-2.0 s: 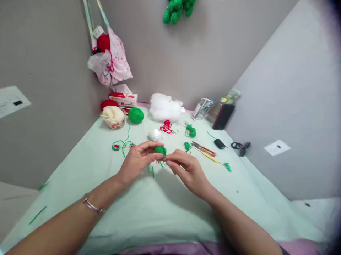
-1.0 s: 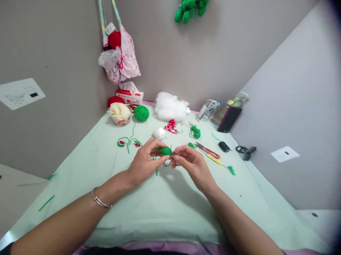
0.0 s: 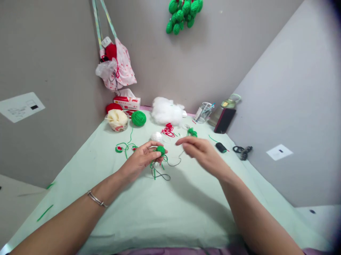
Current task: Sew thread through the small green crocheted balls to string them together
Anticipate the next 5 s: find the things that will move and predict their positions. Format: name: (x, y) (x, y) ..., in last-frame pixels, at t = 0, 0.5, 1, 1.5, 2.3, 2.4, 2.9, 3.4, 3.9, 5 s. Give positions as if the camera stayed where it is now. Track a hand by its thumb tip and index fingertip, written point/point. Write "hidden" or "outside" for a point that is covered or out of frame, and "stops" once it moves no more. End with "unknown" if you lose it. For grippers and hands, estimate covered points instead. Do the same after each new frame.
needle with dark thread: (176, 159) (198, 134) (166, 156) (176, 145) (164, 158) (164, 158) (160, 159) (168, 156) (167, 158) (176, 155)
right hand: (181, 145)/(176, 147) (228, 123)/(228, 126) (163, 159)/(162, 156) (189, 135)/(187, 143) (166, 154)/(165, 157) (166, 154)/(164, 159) (159, 160)/(159, 163) (168, 152)/(168, 157) (168, 156)/(169, 162) (179, 147)/(178, 153)

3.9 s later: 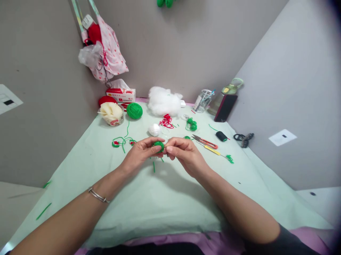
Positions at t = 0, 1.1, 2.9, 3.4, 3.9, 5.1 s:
small green crocheted ball: (159, 147) (157, 143) (96, 121) (91, 123) (139, 127) (153, 139)
needle with dark thread: (165, 149) (174, 146) hidden hidden (204, 184) (168, 161)
left hand: (163, 146)/(164, 141) (156, 140)/(162, 136) (96, 120)/(93, 117) (93, 121)/(89, 118) (138, 128)/(140, 121) (154, 140)/(154, 133)
right hand: (166, 148)/(167, 154) (178, 137)/(177, 144) unknown

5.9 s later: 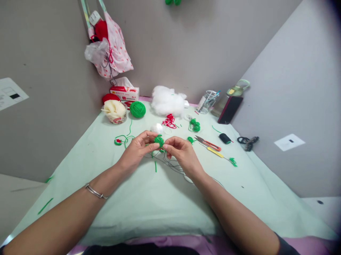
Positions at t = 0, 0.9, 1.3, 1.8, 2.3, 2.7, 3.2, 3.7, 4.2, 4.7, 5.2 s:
small green crocheted ball: (159, 142) (162, 148) (151, 134) (155, 139) (155, 141) (157, 144) (157, 142) (157, 141) (159, 142) (160, 143) (163, 146)
needle with dark thread: (173, 164) (175, 166) (216, 125) (165, 149) (216, 125) (199, 133) (170, 159) (189, 147) (178, 140) (179, 150) (177, 153)
left hand: (161, 144)/(159, 138) (166, 151)/(167, 145) (155, 137)/(155, 132) (158, 141)/(158, 135) (157, 142)/(159, 136) (160, 142)/(163, 141) (159, 142)/(162, 139) (157, 139)/(160, 136) (160, 143)/(161, 137) (160, 144)/(162, 139) (164, 149)/(165, 142)
right hand: (161, 145)/(165, 147) (175, 141)/(177, 148) (289, 100)/(302, 112) (158, 146)/(161, 145) (270, 105)/(267, 120) (223, 119)/(218, 121) (175, 145)/(169, 156) (200, 129)/(195, 133) (186, 137)/(177, 132) (190, 137)/(187, 134) (177, 146)/(174, 143)

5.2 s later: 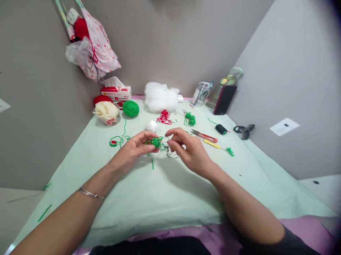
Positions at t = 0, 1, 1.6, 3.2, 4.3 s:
small green crocheted ball: (156, 143) (157, 145) (159, 146) (139, 129) (134, 127)
left hand: (157, 146)/(158, 139) (158, 150)/(160, 142) (160, 151)/(162, 142) (145, 132)/(142, 124) (139, 128)/(136, 121)
right hand: (170, 142)/(166, 139) (166, 141)/(168, 145) (164, 143)/(166, 147) (175, 119)/(173, 122) unknown

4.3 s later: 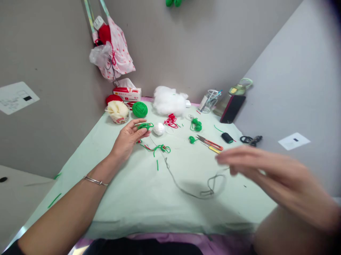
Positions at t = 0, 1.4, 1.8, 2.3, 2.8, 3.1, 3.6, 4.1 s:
small green crocheted ball: (144, 127) (161, 143) (163, 145) stops
left hand: (149, 128)/(146, 122) (165, 147)/(162, 139) (166, 150)/(165, 142) (167, 151)/(163, 143) (169, 152)/(165, 143) (167, 152)/(164, 142) (168, 151)/(166, 142) (169, 150)/(165, 142)

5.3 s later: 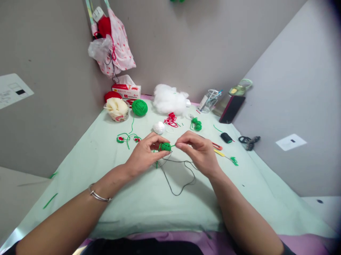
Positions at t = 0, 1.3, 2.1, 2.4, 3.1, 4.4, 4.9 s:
small green crocheted ball: (165, 147) (166, 147) (161, 144) (160, 143) (160, 145) (171, 141) (171, 141)
needle with dark thread: (177, 175) (178, 176) (185, 138) (184, 142) (221, 131) (174, 156) (175, 157)
short green yarn scrap: (173, 146) (263, 173) stops
left hand: (170, 151)/(170, 146) (171, 152)/(170, 146) (163, 135)/(163, 150) (163, 134)/(158, 149) (165, 137)/(153, 148) (164, 140)/(161, 143) (158, 136)/(154, 138)
right hand: (177, 142)/(179, 148) (173, 147)/(168, 142) (226, 122)/(230, 130) (237, 118)/(238, 127) (270, 117)/(272, 126) (173, 144)/(168, 138) (173, 144)/(169, 141)

